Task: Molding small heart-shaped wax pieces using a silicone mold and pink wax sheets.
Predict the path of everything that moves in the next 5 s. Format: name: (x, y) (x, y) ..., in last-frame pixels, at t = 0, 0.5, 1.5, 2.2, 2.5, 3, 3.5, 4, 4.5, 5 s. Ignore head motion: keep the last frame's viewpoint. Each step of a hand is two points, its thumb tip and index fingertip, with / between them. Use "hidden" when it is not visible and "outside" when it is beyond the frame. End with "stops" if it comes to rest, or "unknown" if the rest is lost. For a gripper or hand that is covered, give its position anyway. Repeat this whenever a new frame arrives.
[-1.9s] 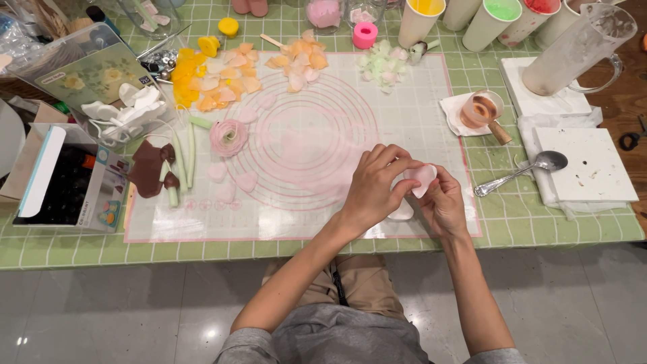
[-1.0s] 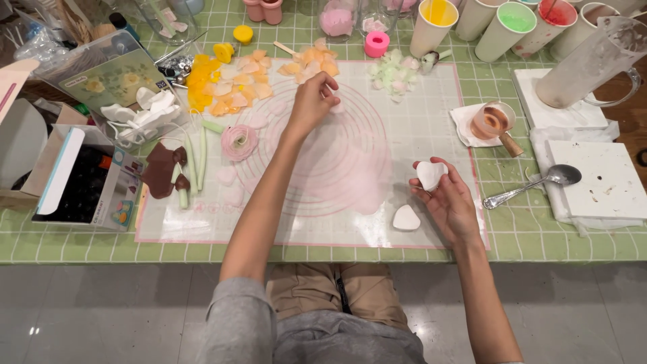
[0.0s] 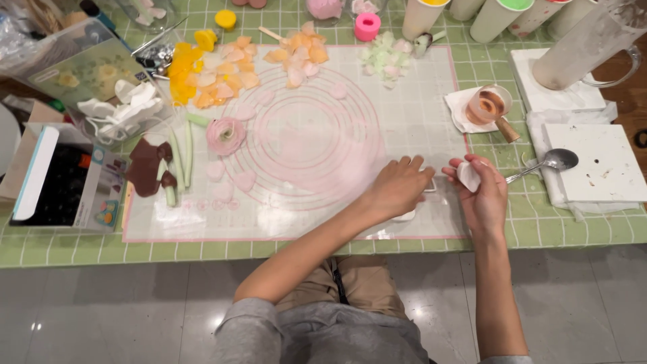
white silicone mold half: (468, 176) (454, 174) hidden hidden hidden hidden hidden hidden hidden hidden
white heart-shaped cutter: (429, 185) (383, 172) (294, 145) stops
left hand: (422, 206)/(429, 183) (352, 170)/(360, 142) (290, 157)/(300, 122) (295, 159)/(286, 144) (294, 155)/(290, 142) (297, 155)/(289, 141) (296, 155)/(293, 131) (297, 156)/(297, 133) (295, 155)/(296, 133) (295, 161)/(297, 128)
right hand: (478, 163)/(467, 157) (456, 152)/(447, 160) (303, 156)/(304, 133) (299, 159)/(304, 137) (302, 159)/(303, 138) (301, 158)/(306, 138) (312, 156)/(308, 127) (315, 163)/(313, 134) stops

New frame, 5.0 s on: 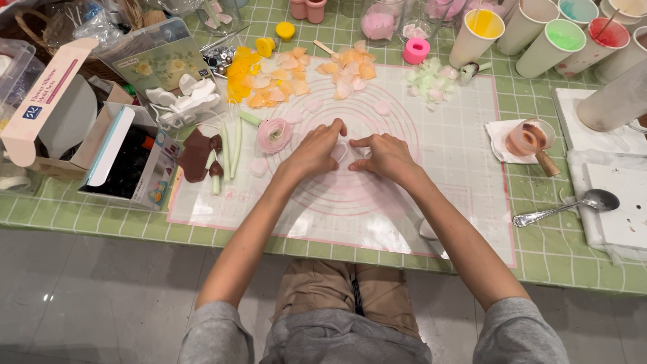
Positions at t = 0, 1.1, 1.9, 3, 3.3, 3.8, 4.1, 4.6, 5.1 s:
white silicone mold half: hidden (410, 174) (452, 195) (475, 195) (430, 184) (421, 191) (427, 189) (479, 185) (465, 190)
white silicone mold half: (428, 230) (428, 230) (428, 230) (428, 230) (428, 230) (428, 230) (428, 230) (438, 230) (445, 188)
white heart-shaped cutter: (339, 153) (373, 159) (405, 180) (454, 202) stops
pink heart-shaped wax petal: hidden (371, 160) (406, 182) (461, 169) (426, 180) (420, 189) (427, 188) (478, 185) hidden
left hand: (334, 167)/(341, 136) (376, 161)/(380, 159) (411, 186)/(418, 170) (450, 161)/(454, 161) (422, 172)/(420, 173) (421, 181)/(416, 179) (425, 177)/(425, 166) (432, 241)/(449, 221) (450, 204)/(453, 167)
right hand: (351, 173)/(353, 144) (381, 174)/(380, 149) (424, 188)/(419, 183) (479, 173)/(469, 175) (448, 174)/(424, 165) (437, 178)/(410, 170) (444, 178)/(419, 168) (500, 183)/(479, 171) (469, 191)/(446, 173)

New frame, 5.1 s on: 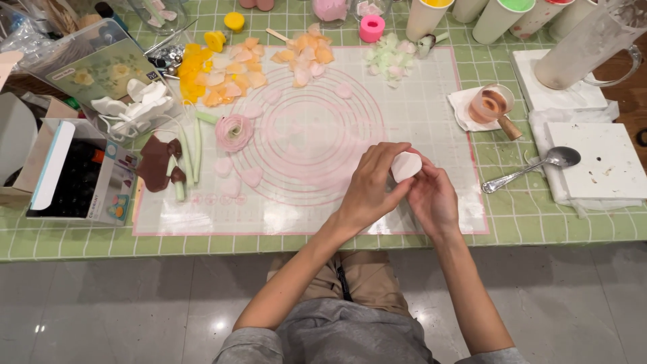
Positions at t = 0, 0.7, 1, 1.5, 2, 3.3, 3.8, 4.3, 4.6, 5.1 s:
white silicone mold half: (426, 165) (403, 175) (394, 181) (386, 201) (376, 167) (366, 153) (368, 163) hidden hidden hidden
white silicone mold half: (405, 166) (403, 166) (393, 173) (381, 199) (382, 167) (367, 162) (367, 171) (366, 165) (365, 163) (373, 175)
left hand: (409, 181)/(406, 144) (396, 179)/(391, 155) (392, 187)/(383, 172) (383, 200)/(380, 190) (375, 178)/(376, 159) (362, 172)/(364, 160) (364, 175)/(365, 172) (362, 173)/(366, 161) (359, 168)/(362, 163) (369, 170)/(371, 171)
right hand: (429, 166)/(407, 150) (408, 182)/(408, 158) (396, 193)/(399, 163) (388, 205)/(390, 197) (386, 170)/(384, 164) (376, 170)/(375, 150) (373, 172)/(373, 168) (376, 166)/(374, 155) (370, 170)/(367, 157) (383, 177)/(380, 168)

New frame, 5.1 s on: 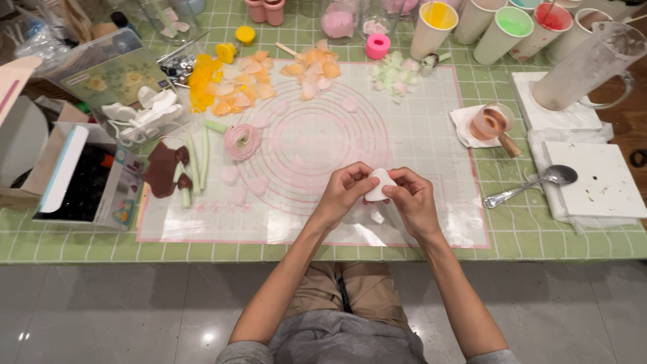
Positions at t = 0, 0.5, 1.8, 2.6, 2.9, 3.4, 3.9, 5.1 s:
white silicone mold half: hidden (405, 170) (445, 184) (423, 193) (421, 195) (423, 196) (420, 181) hidden
white silicone mold half: (379, 185) (397, 175) (407, 216) (402, 218) stops
pink heart-shaped wax petal: hidden hidden (446, 184) (423, 193) (421, 193) (421, 196) (415, 185) (301, 114)
left hand: (375, 180)/(377, 181) (387, 164)/(402, 175) (415, 231)/(416, 205) (421, 193)/(425, 173) (417, 195)/(418, 173) (414, 192)/(407, 184) (403, 181)/(398, 177) (296, 109)/(294, 106)
right hand: (388, 187)/(385, 179) (405, 186)/(410, 155) (468, 188)/(443, 164) (439, 193)/(418, 172) (437, 196)/(426, 177) (438, 199)/(426, 180) (432, 195)/(423, 164) (409, 171)/(397, 181)

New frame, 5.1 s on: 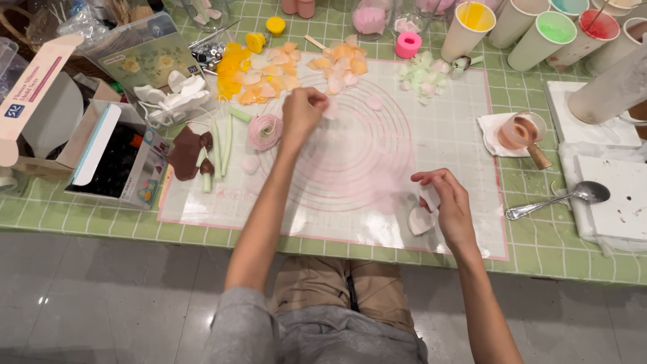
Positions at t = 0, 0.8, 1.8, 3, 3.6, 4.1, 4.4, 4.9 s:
white silicone mold half: hidden (455, 200) (475, 196) hidden hidden hidden hidden hidden
white heart-shaped cutter: (433, 193) (433, 193) (446, 204) (348, 145) stops
left hand: (325, 103)/(324, 100) (317, 96)/(319, 85) (449, 213)/(437, 188) (328, 153)/(365, 129) (348, 165)/(338, 137) (349, 164)/(343, 135) (345, 159)/(339, 139) (346, 158)/(342, 140)
right hand: (437, 176)/(423, 185) (466, 183)/(450, 186) (466, 184)/(462, 184) (422, 154)/(418, 155) (353, 163)/(354, 138) (355, 158)/(356, 140) stops

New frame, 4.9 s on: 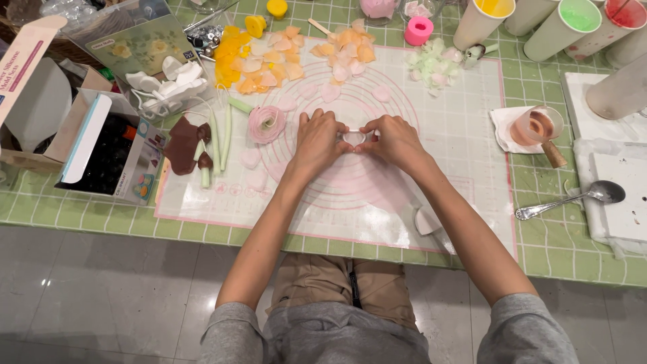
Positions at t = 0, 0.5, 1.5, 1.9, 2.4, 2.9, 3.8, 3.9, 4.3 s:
white silicone mold half: hidden hidden hidden hidden hidden hidden (440, 188) (443, 193) (466, 194)
white heart-shaped cutter: (353, 139) (353, 137) (353, 140) (357, 133) (359, 138) (352, 147) (399, 165) (404, 169) (433, 179)
left hand: (351, 150)/(346, 131) (351, 145)/(343, 135) (352, 147)/(341, 132) (350, 145)/(354, 120) (352, 153)/(360, 128) (349, 157)/(355, 143) (407, 166)/(412, 167) (412, 174)/(420, 170) (438, 175)/(450, 169)
right hand: (356, 152)/(365, 132) (356, 152)/(364, 133) (355, 150)/(363, 133) (376, 142)/(374, 122) (371, 166)/(373, 133) (371, 169)/(375, 135) (411, 176)/(410, 155) (414, 183)/(413, 161) (446, 181)/(438, 177)

